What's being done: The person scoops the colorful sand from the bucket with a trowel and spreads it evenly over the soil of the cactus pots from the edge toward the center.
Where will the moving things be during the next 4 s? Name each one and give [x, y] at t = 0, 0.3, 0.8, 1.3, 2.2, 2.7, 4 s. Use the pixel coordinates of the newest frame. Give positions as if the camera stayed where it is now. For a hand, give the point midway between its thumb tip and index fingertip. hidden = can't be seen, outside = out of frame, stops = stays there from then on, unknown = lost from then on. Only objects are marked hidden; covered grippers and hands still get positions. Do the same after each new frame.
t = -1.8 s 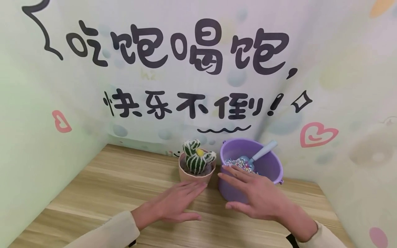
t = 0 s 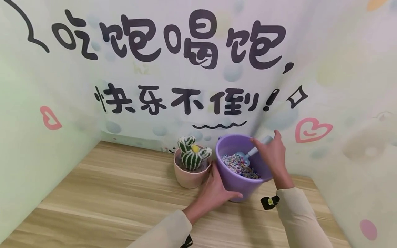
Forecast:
right hand: [264, 134] [266, 135] [264, 134] [258, 137] stops

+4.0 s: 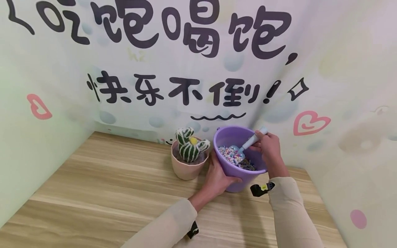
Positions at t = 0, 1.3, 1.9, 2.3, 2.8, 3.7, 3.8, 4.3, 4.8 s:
light blue trowel: [246, 145] [248, 141] [252, 139] [255, 138] [255, 138] [260, 141] [260, 141] [261, 148] [258, 152]
right hand: [256, 131] [262, 130] [269, 129] [273, 129] [277, 129] [284, 133] [284, 134] [285, 141] [283, 146]

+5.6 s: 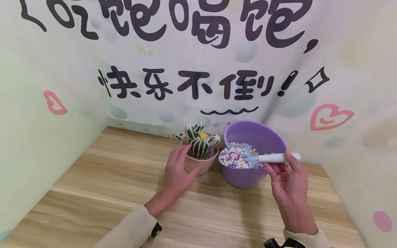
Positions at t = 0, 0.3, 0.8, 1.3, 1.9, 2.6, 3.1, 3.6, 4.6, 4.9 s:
light blue trowel: [259, 158] [255, 162] [253, 166] [248, 171] [242, 173] [238, 174] [238, 172] [236, 170] stops
cactus in a pink pot: [200, 152] [200, 152] [199, 152] [200, 153] [198, 154] [195, 160] stops
left hand: [196, 156] [195, 150] [192, 149] [195, 148] [193, 151] [189, 156] stops
right hand: [285, 152] [283, 155] [280, 161] [274, 167] [267, 172] [263, 174] [262, 173] [259, 167] [256, 163] [256, 163]

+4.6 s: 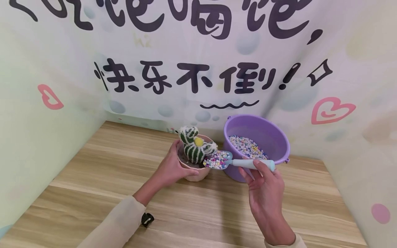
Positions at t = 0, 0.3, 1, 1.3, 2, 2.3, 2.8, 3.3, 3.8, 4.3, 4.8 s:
right hand: [257, 159] [257, 158] [257, 158] [257, 156] [258, 155] [258, 155] [259, 154] [259, 154] [258, 153] [257, 152] [256, 149]

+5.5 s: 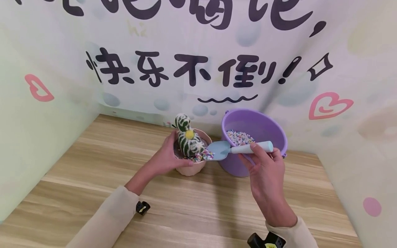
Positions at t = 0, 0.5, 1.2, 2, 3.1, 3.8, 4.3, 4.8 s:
light blue trowel: [235, 150] [234, 149] [232, 147] [231, 145] [238, 136] [255, 125] [267, 125] [271, 125]
right hand: [256, 144] [255, 142] [253, 144] [251, 143] [261, 135] [282, 123] [295, 121] [288, 116]

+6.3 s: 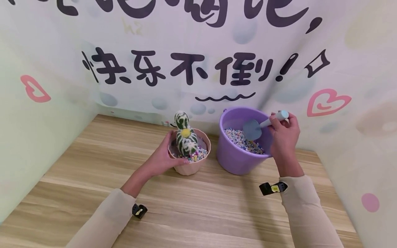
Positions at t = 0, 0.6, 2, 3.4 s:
light blue trowel: [264, 124] [262, 123] [256, 127] [255, 130]
right hand: [273, 113] [269, 114] [262, 115] [268, 114]

